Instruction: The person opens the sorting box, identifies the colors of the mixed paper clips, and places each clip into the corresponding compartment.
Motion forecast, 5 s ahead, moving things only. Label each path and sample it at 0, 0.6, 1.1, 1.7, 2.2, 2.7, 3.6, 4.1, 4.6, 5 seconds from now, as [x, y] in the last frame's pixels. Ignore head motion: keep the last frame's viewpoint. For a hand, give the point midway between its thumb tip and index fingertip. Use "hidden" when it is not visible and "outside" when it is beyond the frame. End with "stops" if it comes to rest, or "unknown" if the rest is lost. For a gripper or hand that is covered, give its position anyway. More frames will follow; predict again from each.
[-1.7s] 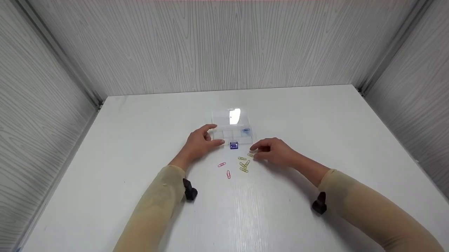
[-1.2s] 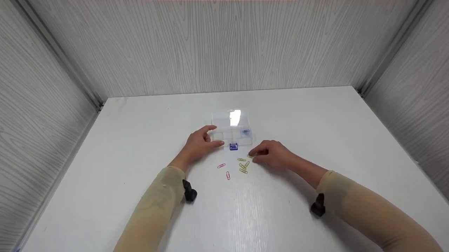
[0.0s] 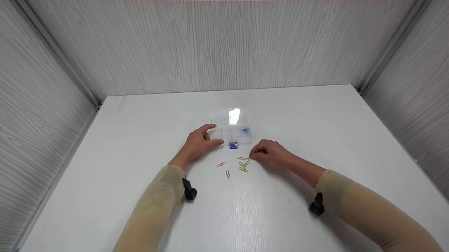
yellow paper clip: [248, 158] [249, 143] [243, 134] [244, 138] [245, 141] stops
right hand: [249, 153] [249, 139] [241, 129] [244, 139] [245, 155] [245, 159] stops

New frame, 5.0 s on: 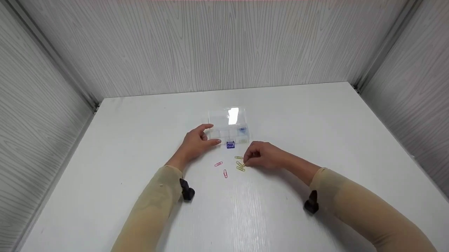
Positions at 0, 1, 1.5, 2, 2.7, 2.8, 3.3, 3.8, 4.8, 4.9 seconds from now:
yellow paper clip: [244, 165] [244, 165] [245, 165] [244, 165] [240, 131] [240, 132] hidden hidden hidden hidden
right hand: [243, 161] [243, 161] [243, 161] [244, 160] [240, 129] [239, 128] [238, 132] [236, 149] [234, 155] [234, 155]

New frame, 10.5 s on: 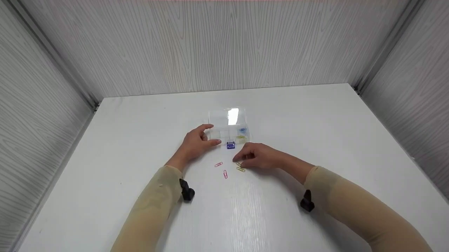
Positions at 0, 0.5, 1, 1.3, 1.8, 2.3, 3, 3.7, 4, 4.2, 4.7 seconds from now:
yellow paper clip: [239, 164] [239, 164] [239, 163] [240, 164] [241, 165] [238, 146] [236, 130] hidden hidden hidden hidden
right hand: [235, 160] [235, 161] [237, 160] [237, 159] [237, 158] [236, 142] [233, 125] [237, 159] [238, 163] stops

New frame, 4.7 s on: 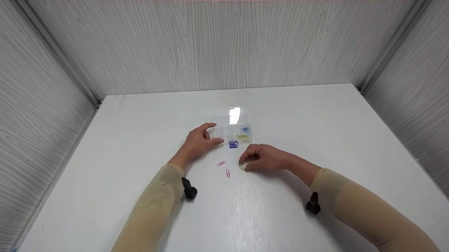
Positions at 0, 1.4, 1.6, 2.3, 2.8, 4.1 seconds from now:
yellow paper clip: [243, 168] [243, 168] [243, 167] [240, 167] [241, 167] [248, 130]
right hand: [240, 162] [239, 164] [239, 163] [242, 163] [241, 162] [249, 127]

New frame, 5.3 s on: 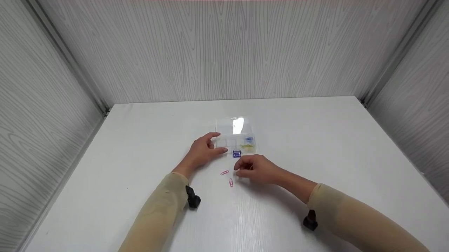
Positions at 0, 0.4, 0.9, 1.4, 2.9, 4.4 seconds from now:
red paper clip: [231, 183] [231, 183] [231, 183] [232, 182] [230, 185] [232, 170]
right hand: [233, 168] [228, 178] [227, 178] [227, 178] [228, 181] [232, 164]

